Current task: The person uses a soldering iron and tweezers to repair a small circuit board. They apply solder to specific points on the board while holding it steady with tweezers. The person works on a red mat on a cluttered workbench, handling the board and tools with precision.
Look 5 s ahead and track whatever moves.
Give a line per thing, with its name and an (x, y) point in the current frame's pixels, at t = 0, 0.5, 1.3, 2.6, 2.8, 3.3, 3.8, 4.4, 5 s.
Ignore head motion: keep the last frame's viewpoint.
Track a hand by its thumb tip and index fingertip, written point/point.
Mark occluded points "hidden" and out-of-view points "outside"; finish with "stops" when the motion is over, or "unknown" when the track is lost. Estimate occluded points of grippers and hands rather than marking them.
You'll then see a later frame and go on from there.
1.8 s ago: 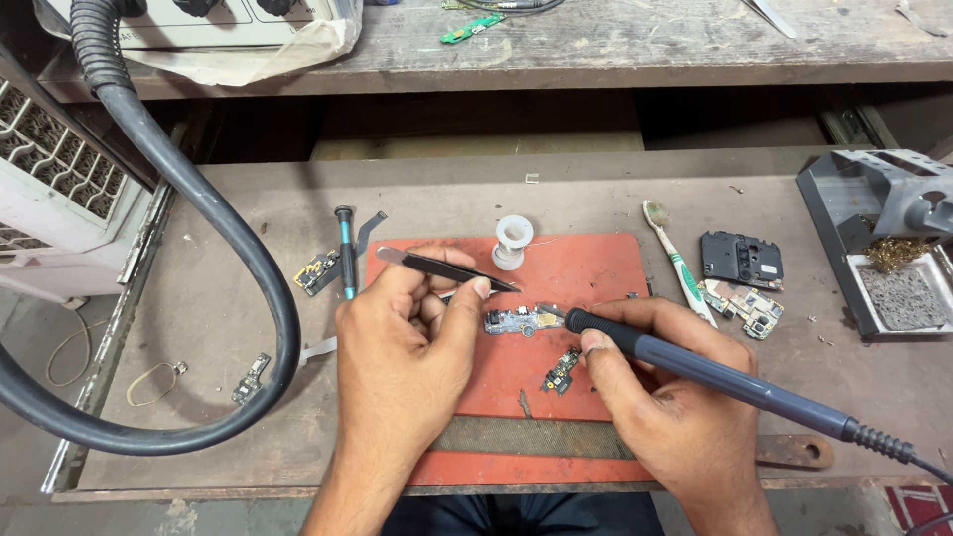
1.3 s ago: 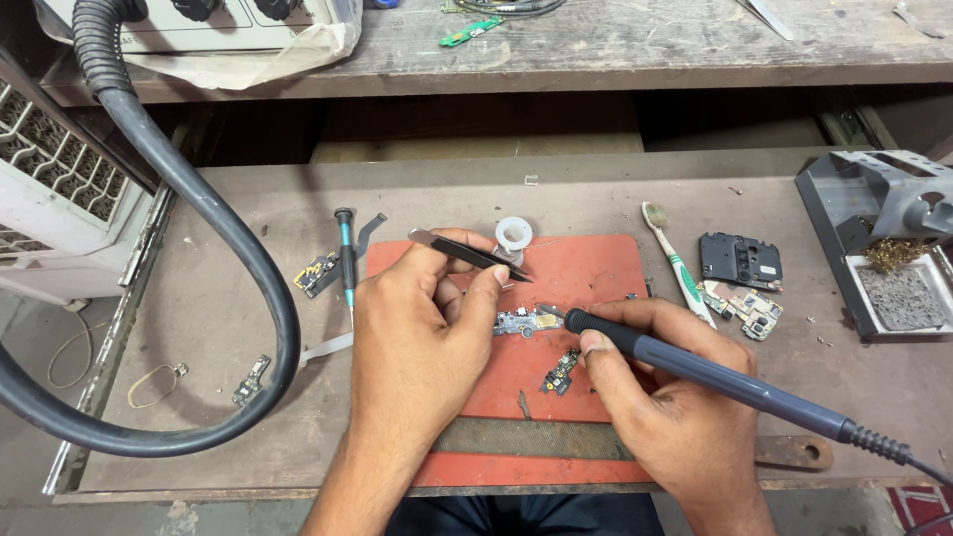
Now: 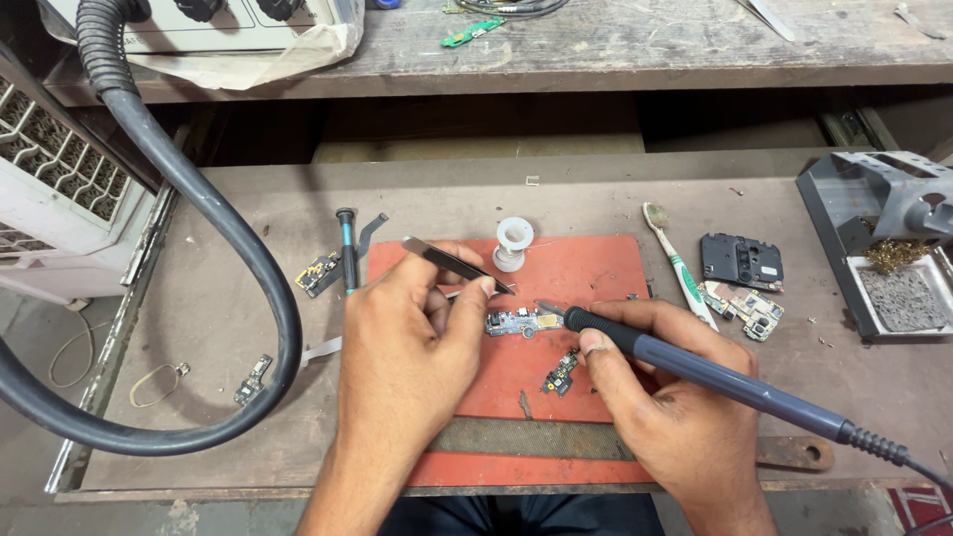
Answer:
black tweezers: (456, 265) (411, 241) (410, 252) (472, 289) stops
left hand: (475, 285)/(474, 269) (433, 259)/(425, 245) (440, 272)/(429, 250) (492, 309)/(491, 290) stops

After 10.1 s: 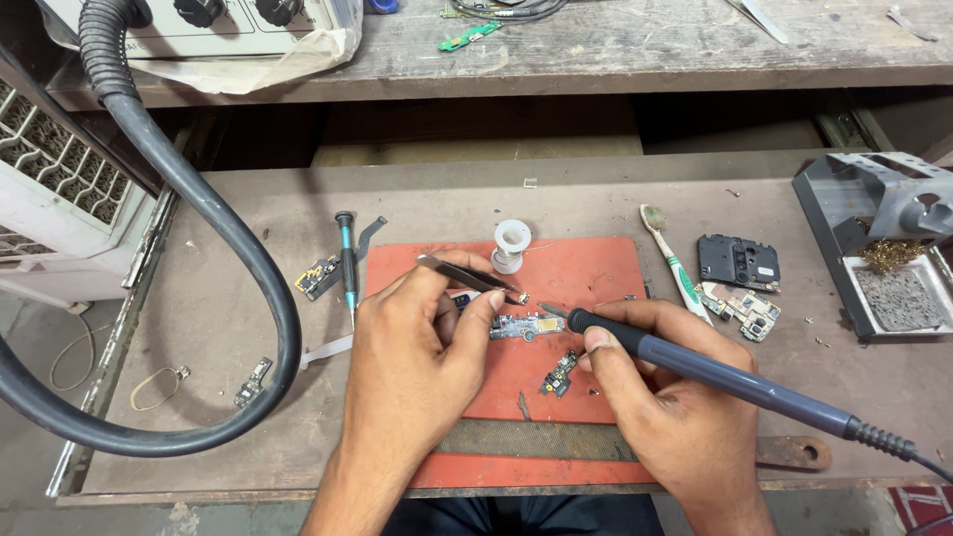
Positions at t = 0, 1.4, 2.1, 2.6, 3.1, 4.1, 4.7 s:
black tweezers: (466, 277) (494, 268) (493, 264) (492, 261) (418, 224) (467, 293) (463, 306)
tiny metal connector: (523, 299) (523, 299) (526, 296) (526, 297) (470, 258) hidden (462, 260)
left hand: (489, 298)/(488, 280) (496, 289)/(509, 273) (501, 283)/(503, 264) (504, 286)/(504, 271) (438, 251)/(428, 224) (489, 313)/(486, 288) (484, 324)/(482, 303)
right hand: (597, 335)/(597, 315) (597, 334)/(597, 315) (595, 334)/(596, 316) (597, 333)/(595, 315) (593, 333)/(593, 315) (591, 341)/(591, 317) (582, 347)/(582, 319)

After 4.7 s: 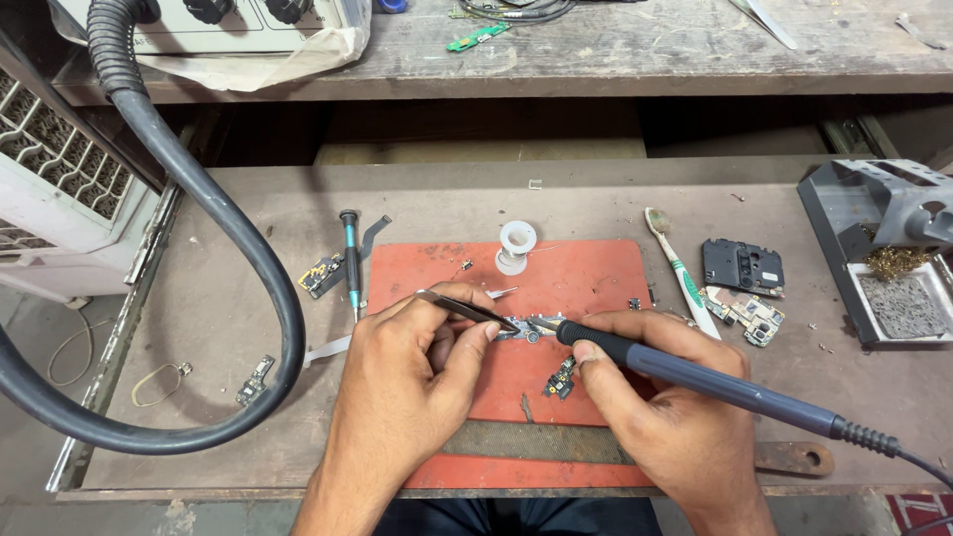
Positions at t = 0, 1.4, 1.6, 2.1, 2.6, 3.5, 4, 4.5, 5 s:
blue-grey soldering iron: (706, 380) (692, 388) (692, 388) (692, 386) (689, 389) (688, 388) (705, 384) stops

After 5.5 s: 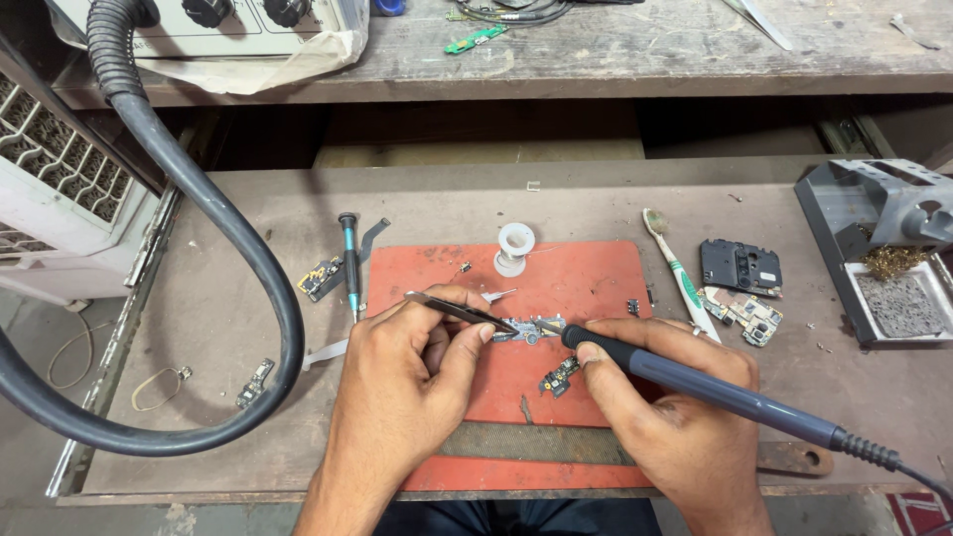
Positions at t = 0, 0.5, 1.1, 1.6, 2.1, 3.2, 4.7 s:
black tweezers: (462, 311) (462, 311) (462, 311) (462, 311) (461, 310) (501, 385) (472, 347)
left hand: (482, 329)/(478, 311) (484, 330)/(479, 311) (483, 329)/(478, 310) (482, 329)/(477, 313) (483, 328)/(479, 308) (517, 380)/(519, 351) (495, 347)/(485, 317)

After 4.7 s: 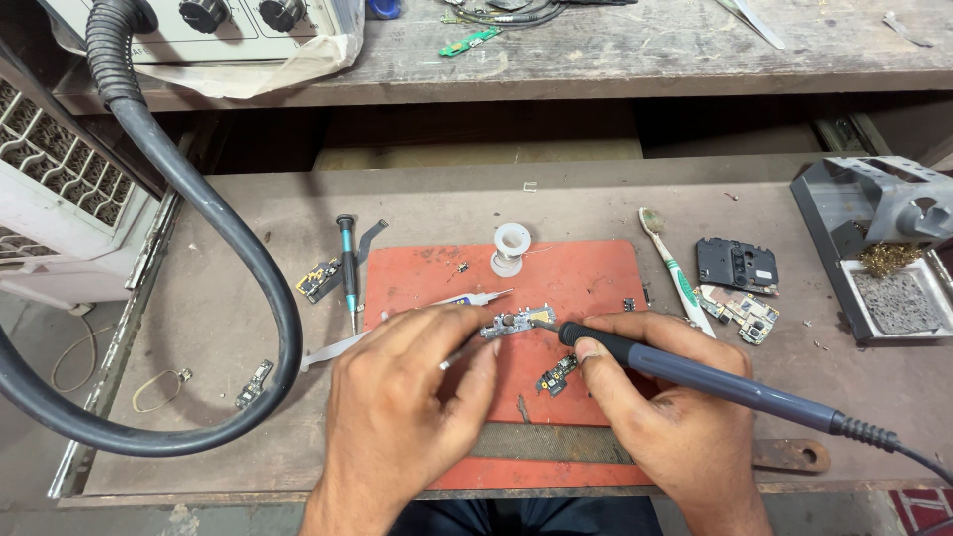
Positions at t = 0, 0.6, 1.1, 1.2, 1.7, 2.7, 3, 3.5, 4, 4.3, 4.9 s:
black tweezers: (468, 344) (453, 308) (452, 304) stops
left hand: (490, 344)/(479, 314) (474, 320)/(464, 299) (474, 317)/(464, 298) stops

